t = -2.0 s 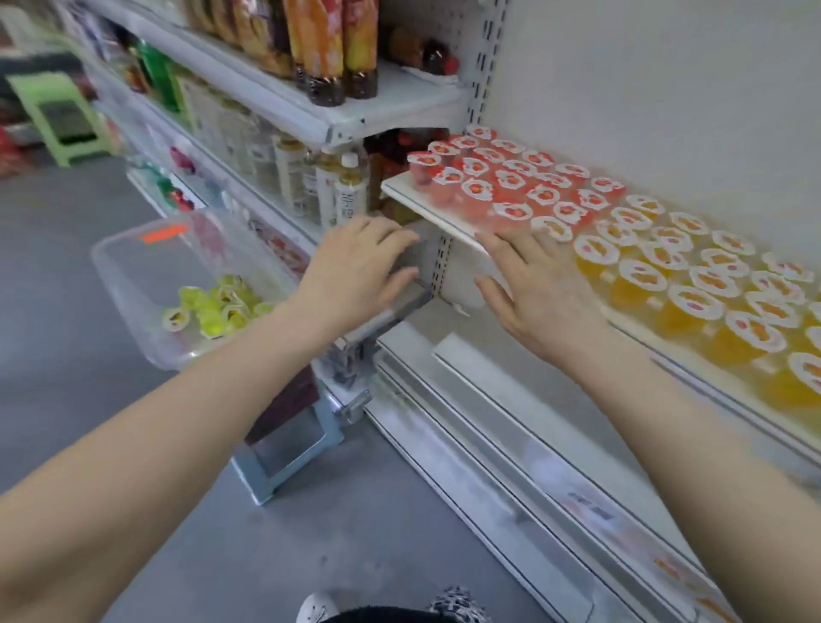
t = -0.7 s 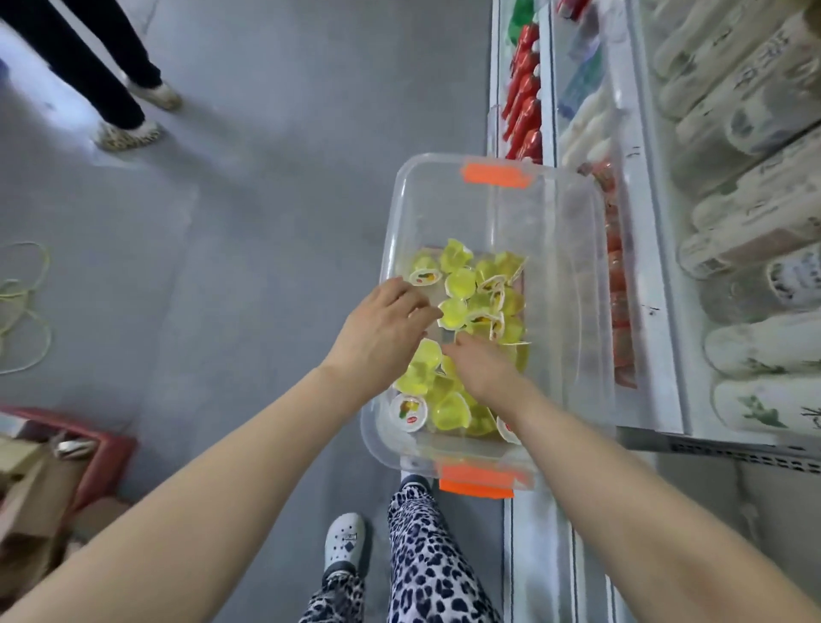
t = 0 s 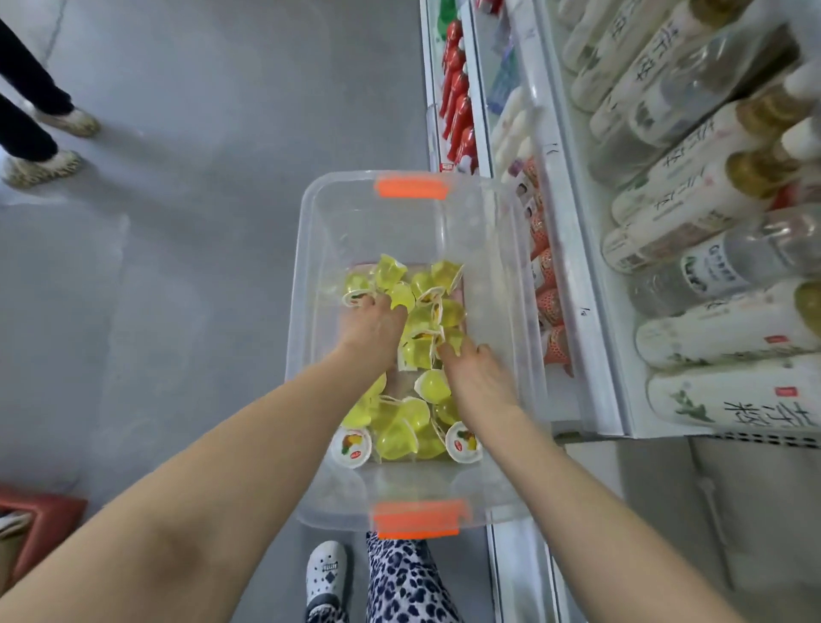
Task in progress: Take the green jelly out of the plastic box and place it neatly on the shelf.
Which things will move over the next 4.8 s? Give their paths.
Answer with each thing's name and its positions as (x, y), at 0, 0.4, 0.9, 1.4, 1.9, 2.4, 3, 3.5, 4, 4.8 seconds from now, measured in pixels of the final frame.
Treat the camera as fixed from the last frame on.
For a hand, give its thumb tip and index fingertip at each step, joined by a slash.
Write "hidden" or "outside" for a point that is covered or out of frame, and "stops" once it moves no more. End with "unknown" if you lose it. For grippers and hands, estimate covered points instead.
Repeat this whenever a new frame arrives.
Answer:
green jelly cup: hidden (451, 343) (495, 396) outside hidden hidden hidden hidden hidden hidden
green jelly cup: hidden (396, 320) (407, 358) outside outside hidden hidden hidden hidden hidden
left hand: (384, 351)/(392, 314) (381, 335)/(388, 303) (404, 372)/(424, 325) outside/(485, 598) outside unknown
right hand: (477, 374)/(451, 339) (468, 376)/(448, 340) (479, 400)/(490, 361) outside unknown

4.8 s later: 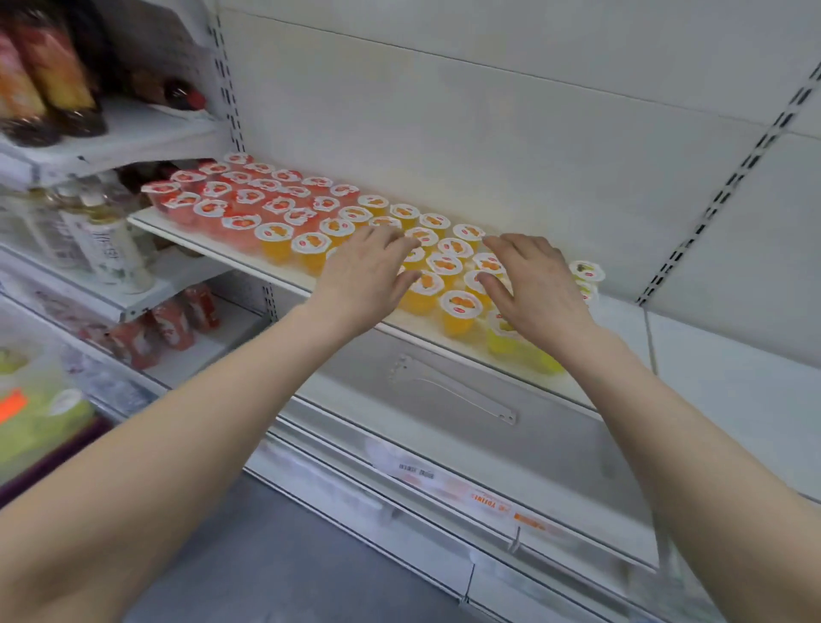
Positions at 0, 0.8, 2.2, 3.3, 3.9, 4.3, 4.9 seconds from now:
green jelly cup: hidden hidden hidden outside outside outside (308, 236)
green jelly cup: hidden hidden hidden hidden outside outside (227, 268)
left hand: (416, 270)/(414, 239) outside outside outside outside outside (239, 290)/(228, 250)
right hand: (486, 276)/(492, 246) (58, 323)/(76, 298) outside outside outside outside (285, 254)/(310, 213)

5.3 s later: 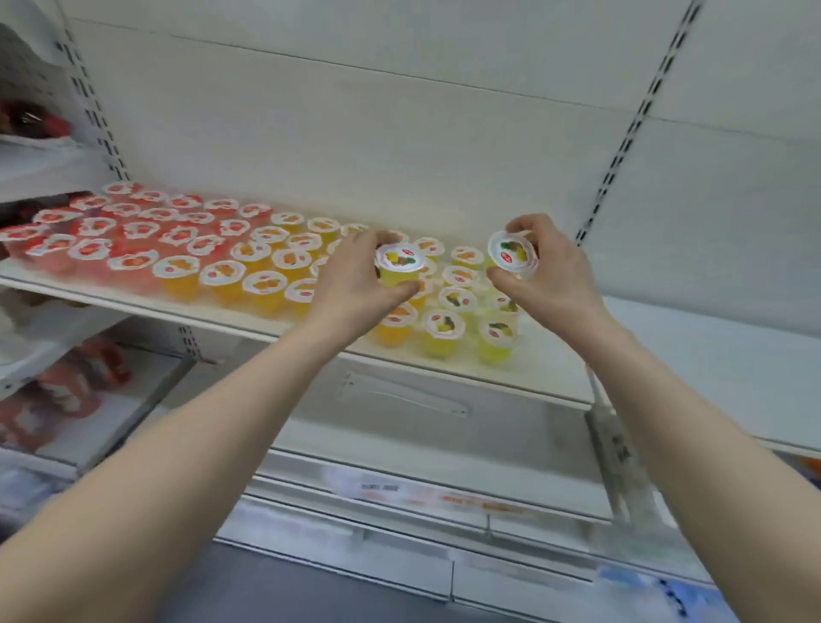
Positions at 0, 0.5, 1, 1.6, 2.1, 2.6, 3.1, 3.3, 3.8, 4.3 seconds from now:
green jelly cup: (512, 254) (560, 286) (543, 269) stops
green jelly cup: (399, 265) (494, 258) (506, 247) (556, 269) (557, 292) stops
left hand: (419, 285)/(396, 244) (511, 274)/(486, 240) (526, 261)/(499, 230) (561, 284)/(550, 254) (564, 304)/(548, 273) (535, 281)/(527, 251) (327, 294)/(314, 259) (177, 337)/(161, 294) outside outside
right hand: (490, 272)/(511, 234) (548, 297)/(558, 280) (534, 280)/(542, 264) (564, 278)/(560, 251) (582, 265)/(581, 238) (574, 251)/(570, 230) (396, 282)/(394, 248) (260, 320)/(262, 281) outside outside

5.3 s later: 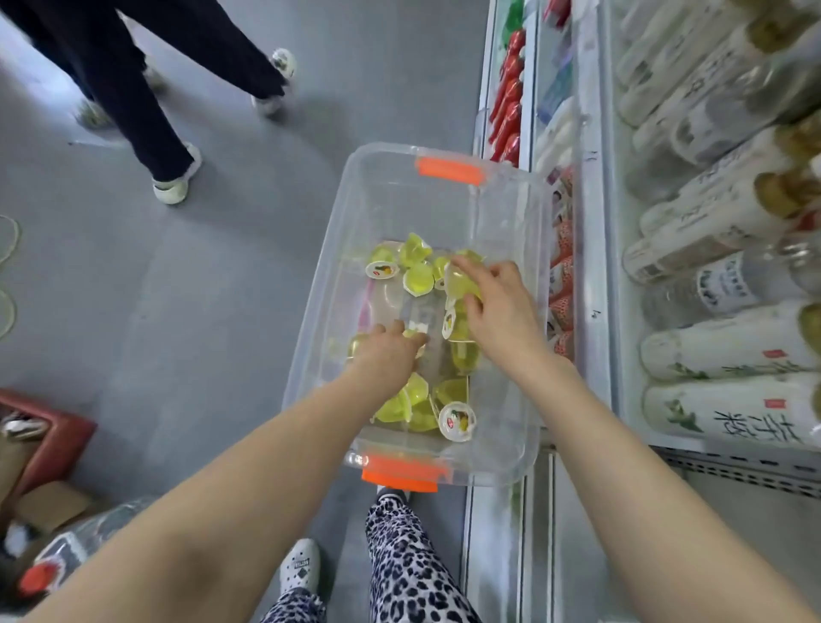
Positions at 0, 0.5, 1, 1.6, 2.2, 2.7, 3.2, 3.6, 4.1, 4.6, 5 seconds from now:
green jelly cup: (463, 279) (465, 280) (521, 407) hidden hidden hidden hidden hidden hidden hidden hidden
green jelly cup: hidden hidden (397, 390) outside hidden hidden hidden hidden hidden hidden hidden
left hand: (418, 359)/(421, 337) (409, 352)/(412, 322) (407, 414)/(401, 348) outside unknown
right hand: (470, 291)/(453, 251) (456, 292)/(478, 258) (489, 407)/(543, 369) outside unknown

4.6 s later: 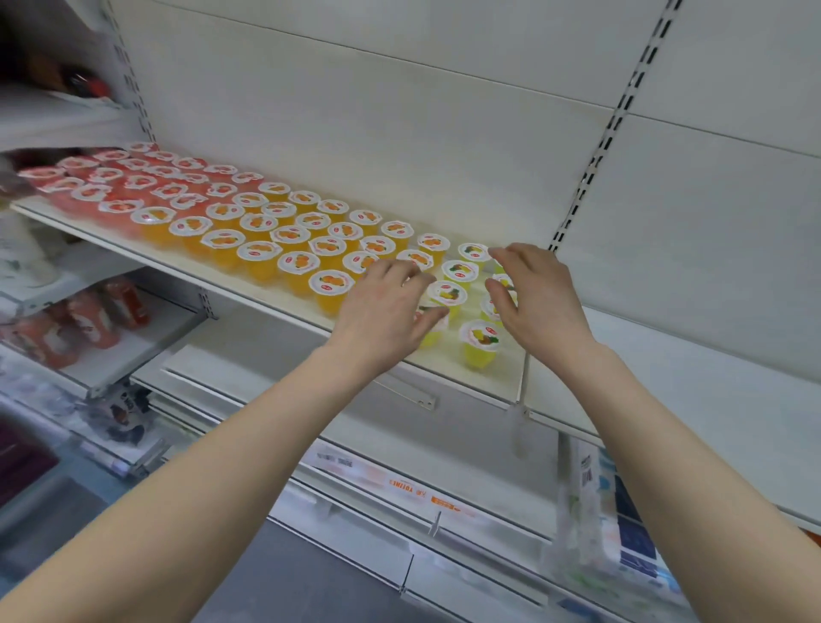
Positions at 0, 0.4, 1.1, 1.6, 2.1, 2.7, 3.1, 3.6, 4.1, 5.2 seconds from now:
green jelly cup: hidden hidden hidden hidden hidden hidden hidden outside outside (212, 199)
green jelly cup: hidden hidden hidden hidden hidden hidden hidden outside outside (134, 240)
left hand: (446, 307)/(425, 282) (246, 273)/(233, 239) outside outside outside outside outside outside outside (147, 260)/(141, 218)
right hand: (495, 282)/(498, 258) (330, 261)/(339, 235) outside outside outside outside outside outside outside (218, 213)/(248, 201)

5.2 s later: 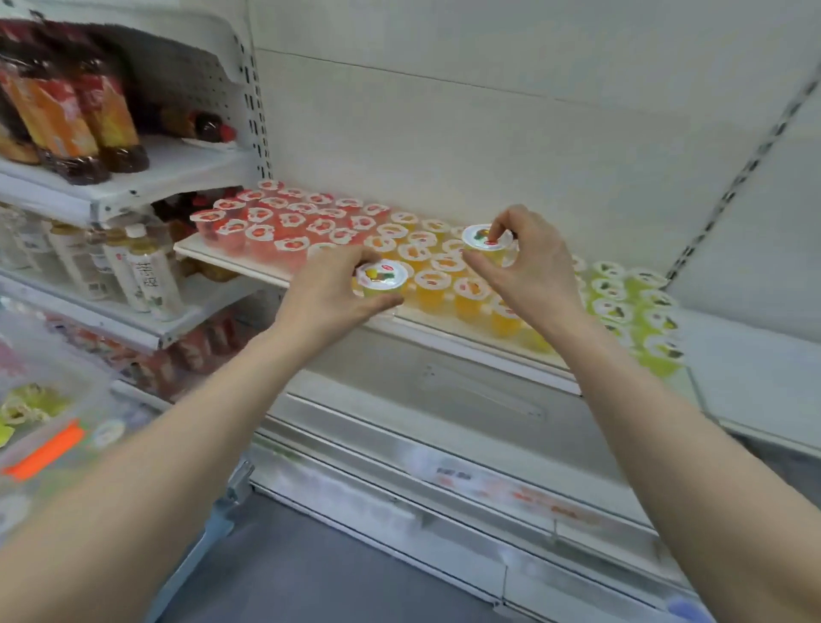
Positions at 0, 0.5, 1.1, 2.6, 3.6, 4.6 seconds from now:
green jelly cup: (486, 243) (733, 270) (722, 305) (728, 296) (728, 296) hidden
green jelly cup: (382, 280) (601, 275) (662, 271) (716, 323) hidden hidden
left hand: (403, 298)/(381, 259) (625, 291)/(598, 253) (687, 284)/(658, 251) (720, 337)/(700, 309) (584, 270)/(574, 244) (80, 434)/(66, 412)
right hand: (467, 253)/(492, 241) (699, 278)/(727, 267) (698, 312)/(710, 302) (759, 298)/(755, 275) (657, 270)/(646, 249) (167, 395)/(141, 366)

